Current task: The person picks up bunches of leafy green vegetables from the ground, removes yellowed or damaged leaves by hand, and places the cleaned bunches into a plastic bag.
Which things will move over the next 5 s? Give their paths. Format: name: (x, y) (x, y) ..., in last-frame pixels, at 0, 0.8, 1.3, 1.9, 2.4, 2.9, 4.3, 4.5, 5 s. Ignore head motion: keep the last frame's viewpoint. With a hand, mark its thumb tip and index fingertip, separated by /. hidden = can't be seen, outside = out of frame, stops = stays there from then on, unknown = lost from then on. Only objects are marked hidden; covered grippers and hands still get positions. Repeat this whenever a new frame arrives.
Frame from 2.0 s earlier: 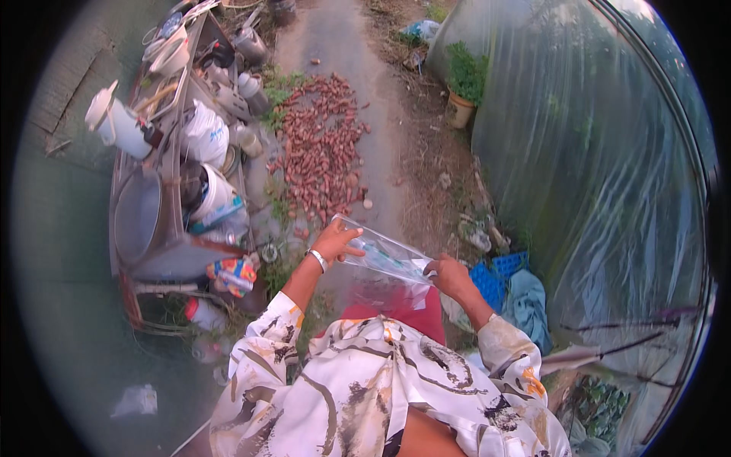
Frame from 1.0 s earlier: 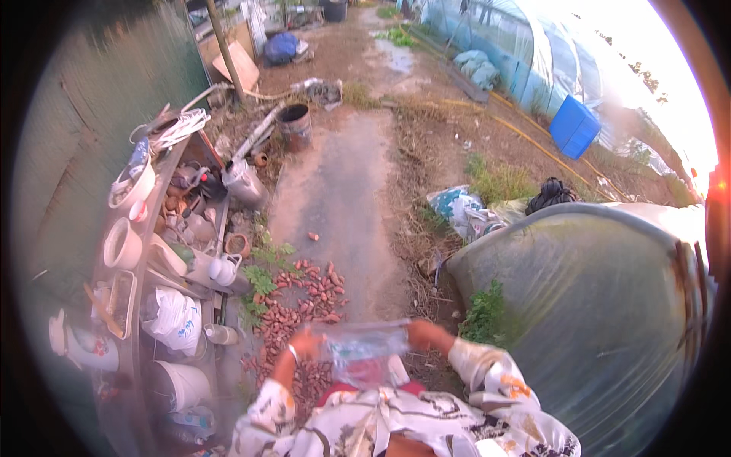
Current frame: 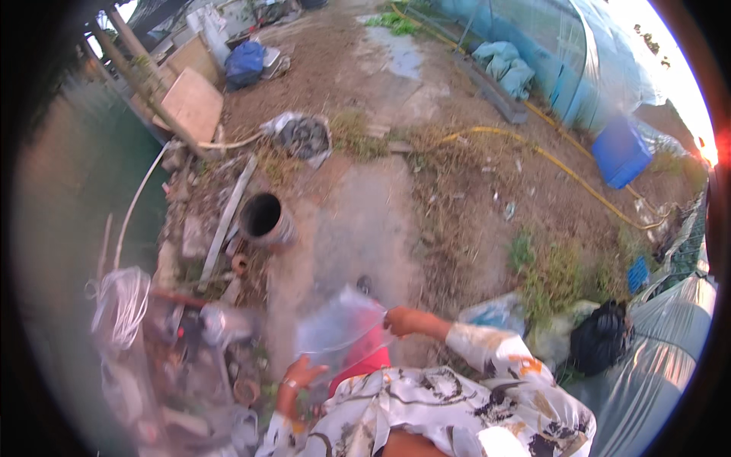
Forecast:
clear plastic bag with green print: (339, 329) (365, 84) (366, 32) (376, 5) (374, 2) (373, 4) (380, 4) (380, 19) (376, 24)
left hand: (321, 362)/(311, 352) (330, 106)/(325, 99) (329, 48)/(330, 48) (352, 11)/(352, 13) (356, 10)/(356, 11) (359, 7)/(358, 9) (372, 8)/(373, 10) (373, 18)/(374, 19) (375, 25)/(376, 25)
right hand: (392, 329)/(385, 330) (395, 76)/(391, 79) (390, 31)/(388, 35) (396, 12)/(394, 13) (390, 6)/(390, 7) (388, 7)/(389, 12) (386, 6)/(387, 7) (375, 23)/(376, 26) (374, 30)/(375, 31)

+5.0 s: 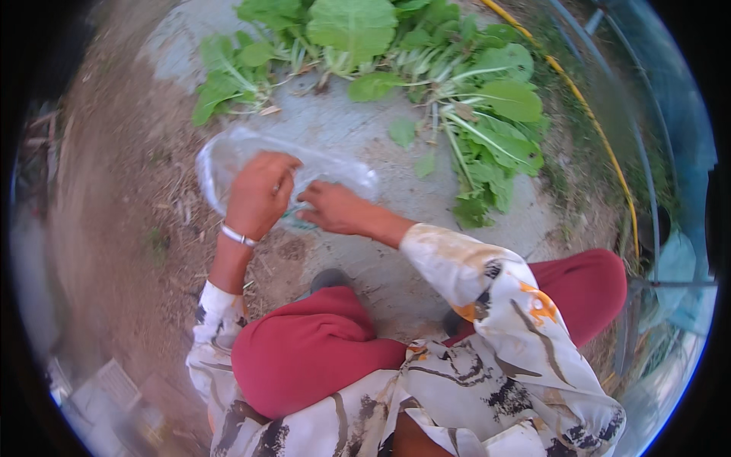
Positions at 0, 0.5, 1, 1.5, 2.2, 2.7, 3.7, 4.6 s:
clear plastic bag with green print: (291, 174) (241, 176) stops
leafy green plant with thin white stalks: (493, 149) (493, 149) (519, 140) (506, 145) (507, 136) (531, 134) (500, 27) (299, 64)
left hand: (286, 173)/(277, 148) (257, 169)/(252, 151) (387, 117)/(382, 106) (450, 135)/(447, 127) (450, 121)/(452, 114) (486, 141)/(479, 141) (505, 64)/(516, 48) (327, 81)/(327, 80)
right hand: (306, 217)/(307, 199) (433, 135)/(436, 116) (484, 130)/(481, 121) (479, 192)/(474, 187) (478, 143)/(474, 142) (539, 145)/(539, 143) (553, 107)/(561, 62) (423, 152)/(431, 148)

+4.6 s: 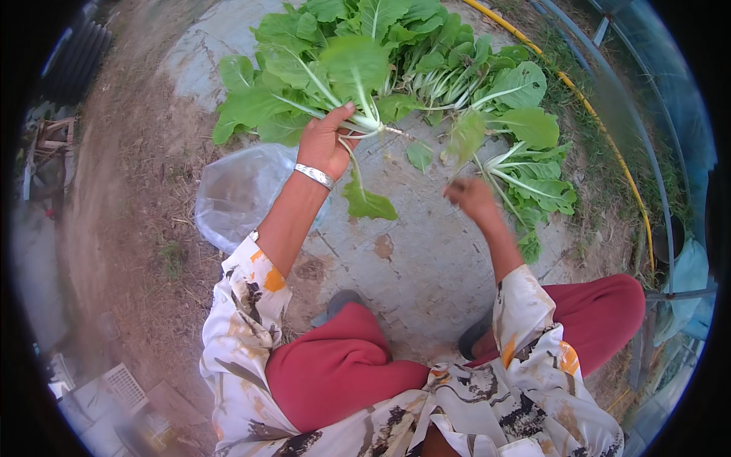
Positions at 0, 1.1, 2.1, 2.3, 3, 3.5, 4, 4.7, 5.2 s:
leafy green plant with thin white stalks: (320, 89) (306, 106) (328, 104) (305, 110) (377, 106) (373, 102) (378, 118) (392, 126) (325, 116)
left hand: (347, 105)/(347, 105) (334, 125)/(343, 98) (361, 138)/(367, 119) (304, 116)/(346, 109) (367, 152)/(382, 132) (375, 159)/(386, 137) (357, 159)/(382, 146) (366, 175)/(380, 155) (289, 174)/(334, 156)
right hand: (441, 175)/(449, 171) (431, 201)/(441, 187) (411, 155)/(412, 156) (445, 150)/(440, 150) (398, 168)/(386, 169) (456, 122)/(458, 109) (439, 133)/(433, 109) (480, 114)/(474, 113) (391, 228)/(378, 191)

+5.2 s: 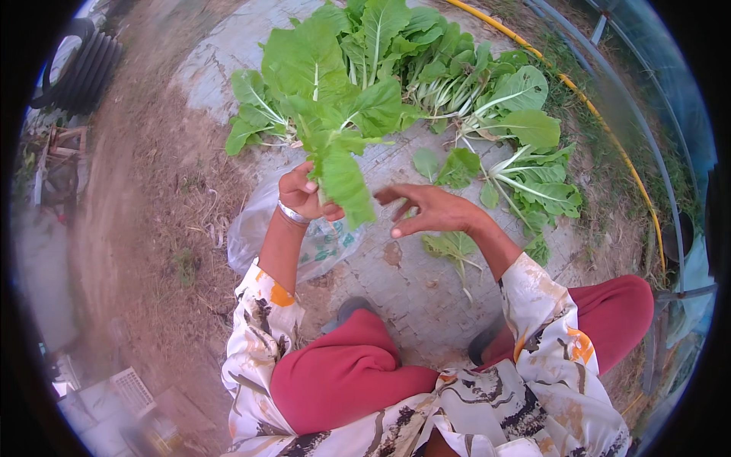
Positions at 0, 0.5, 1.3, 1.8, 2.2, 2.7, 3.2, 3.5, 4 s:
leafy green plant with thin white stalks: (329, 126) (368, 132) (348, 143) (361, 130) (331, 120) (277, 126) (256, 131) (254, 131) (250, 136)
leafy green plant with thick white stalks: (535, 186) (535, 186) (545, 181) (555, 212) (520, 98) (338, 103) (323, 101) (329, 99) (306, 111)
left hand: (296, 182)/(339, 164) (359, 196)/(382, 187) (345, 184)/(366, 170) (368, 168)/(380, 166) (362, 142)/(365, 141) (341, 147)/(373, 132) (364, 160)/(359, 132) (366, 159)/(361, 131) (353, 164)/(347, 134)
right hand: (395, 233)/(384, 198) (367, 182)/(360, 171) (487, 171)/(492, 158) (555, 192)/(547, 169) (556, 92)/(565, 57) (398, 170)/(402, 132) (392, 160)/(402, 156) (404, 158)/(408, 154) (430, 169)/(430, 162)

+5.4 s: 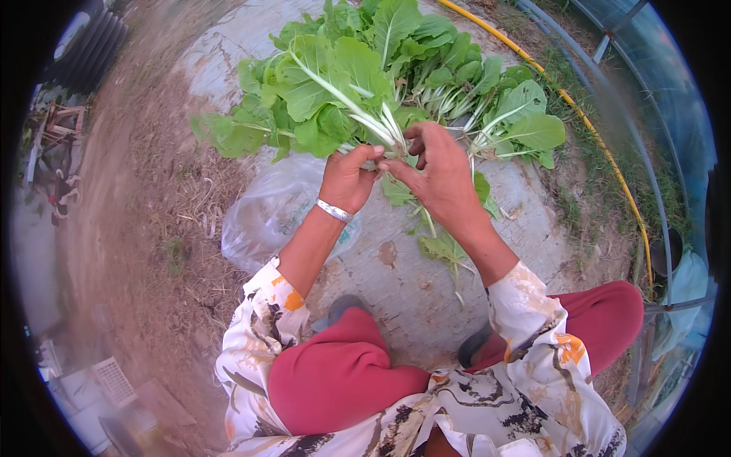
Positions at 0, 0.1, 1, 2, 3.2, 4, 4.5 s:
leafy green plant with thin white stalks: (263, 130) (263, 129) (267, 123) (276, 114) (274, 98) (311, 118) (311, 114)
leafy green plant with thick white stalks: (343, 94) (344, 94) (363, 95) (359, 91) (359, 77) (429, 82) (373, 88)
left hand: (373, 147)/(375, 140) (377, 147)/(378, 140) (388, 152)/(379, 135) (384, 143)/(379, 133) (382, 136)/(371, 122) (379, 138)/(358, 117) (394, 150)/(390, 126)
right hand: (394, 162)/(413, 144) (394, 157)/(413, 142) (432, 142)/(437, 136) (413, 181)/(415, 187) (409, 180)/(415, 141) (428, 149)/(413, 149) (411, 160)/(424, 146)

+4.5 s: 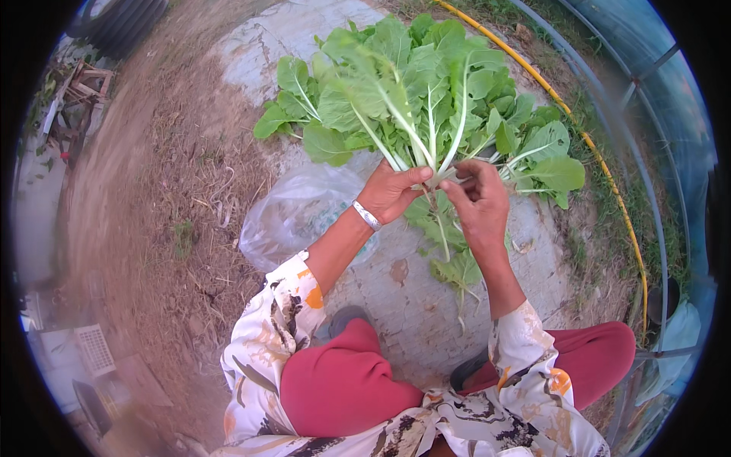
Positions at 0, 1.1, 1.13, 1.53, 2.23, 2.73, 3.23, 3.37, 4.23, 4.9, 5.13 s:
leafy green plant with thin white stalks: (354, 123) (371, 114) (372, 113) (366, 110) (345, 110) (292, 97) (321, 81) (309, 78) (234, 111) (249, 167) (387, 235)
leafy green plant with thick white stalks: (417, 109) (426, 101) (428, 100) (436, 108) (388, 99) (358, 98) (396, 106) (377, 105) (349, 73) (370, 106) (452, 99)
left hand: (428, 171)/(426, 148) (378, 155)/(394, 140) (378, 157)/(396, 140) (378, 182)/(396, 154) (339, 178)/(364, 155) (317, 173)/(350, 143) (323, 176)/(363, 152) (318, 164)/(354, 152) (309, 173)/(340, 166) (317, 214)/(363, 195) (335, 222)/(376, 201)
right hand: (444, 183)/(457, 171) (451, 172)/(438, 175) (455, 163)/(443, 164) (483, 140)/(477, 140) (501, 168)/(502, 167) (485, 153)/(510, 111) (458, 127)/(464, 123) (499, 97)/(490, 113) (401, 147)/(411, 120) (492, 113)/(474, 95) (497, 117)/(480, 114)

